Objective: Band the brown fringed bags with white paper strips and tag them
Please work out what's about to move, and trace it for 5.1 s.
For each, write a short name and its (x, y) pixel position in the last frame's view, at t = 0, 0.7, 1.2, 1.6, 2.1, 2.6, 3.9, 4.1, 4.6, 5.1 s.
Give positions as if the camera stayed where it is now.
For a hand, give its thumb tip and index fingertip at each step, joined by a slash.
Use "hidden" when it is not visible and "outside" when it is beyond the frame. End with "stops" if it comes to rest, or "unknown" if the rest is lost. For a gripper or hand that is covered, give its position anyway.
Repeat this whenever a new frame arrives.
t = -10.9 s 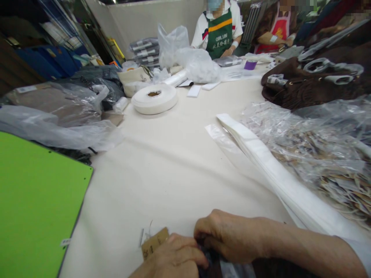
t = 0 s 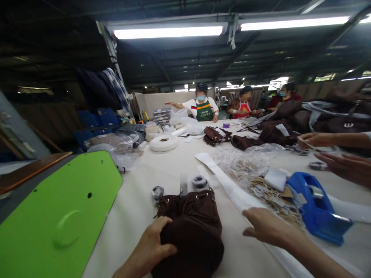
brown fringed bag: (190, 232) (191, 221) (192, 220) (193, 218) (189, 218) (190, 217) (190, 218) (189, 217) (189, 217) (186, 215)
left hand: (171, 246)/(174, 229) (159, 244)/(162, 241) (172, 241)/(170, 227) (168, 231)/(167, 224) (173, 230)/(168, 220) (172, 230)/(166, 221) (166, 228)/(166, 232) (164, 229)/(168, 233) (162, 231)/(166, 233) (165, 224)/(156, 211)
right hand: (238, 230)/(236, 220) (218, 225)/(215, 222) (221, 225)/(216, 220) (221, 222)/(217, 218) (226, 233)/(215, 218) (212, 221)/(208, 217) (216, 222)/(213, 224) (217, 222)/(209, 222) (218, 224)/(210, 219) (213, 221)/(207, 211)

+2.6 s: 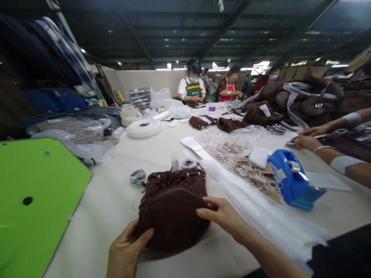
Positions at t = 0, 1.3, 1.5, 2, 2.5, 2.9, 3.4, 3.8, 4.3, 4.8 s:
brown fringed bag: (174, 210) (175, 210) (174, 208) (174, 209) (170, 208) (172, 209) (173, 205) stops
left hand: (152, 228)/(147, 218) (146, 226)/(147, 231) (144, 227)/(150, 230) (143, 229)/(148, 231) (145, 222)/(135, 208) (142, 229)/(144, 211) (140, 212)/(139, 209) (144, 211)/(141, 216) (141, 216)/(140, 204) (134, 216)/(137, 208)
right hand: (199, 213)/(195, 207) (204, 210)/(201, 212) (204, 210)/(196, 211) (206, 211)/(197, 208) (200, 210)/(194, 200) (200, 215)/(195, 209) (203, 202)/(206, 199) (199, 207)/(205, 205) (197, 204)/(195, 199) (201, 201)/(203, 199)

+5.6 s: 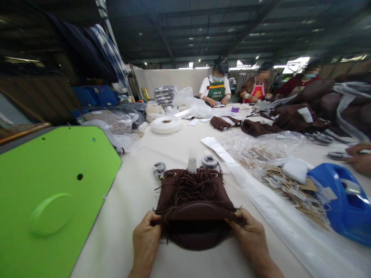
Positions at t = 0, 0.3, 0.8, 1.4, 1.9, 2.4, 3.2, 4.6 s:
left hand: (162, 223)/(162, 222) (163, 222)/(162, 221) (159, 220)/(161, 214) (168, 214)/(172, 192) (199, 234)/(204, 238) (197, 249)/(202, 242) (191, 252)/(200, 240) (196, 246)/(200, 238)
right hand: (225, 216)/(231, 223) (226, 216)/(233, 224) (228, 218)/(226, 213) (226, 220)/(223, 218) (229, 225)/(226, 219) (242, 234)/(232, 222) (243, 203)/(243, 195) (173, 173)/(164, 168)

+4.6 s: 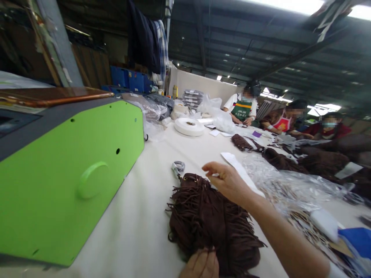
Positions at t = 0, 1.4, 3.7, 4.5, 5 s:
brown fringed bag: (210, 224) (207, 226) (222, 230) (216, 222) (225, 218)
right hand: (209, 179)/(199, 171) (199, 194)/(194, 180) (246, 219)/(238, 219) (220, 270)/(215, 246) (239, 269)/(222, 245)

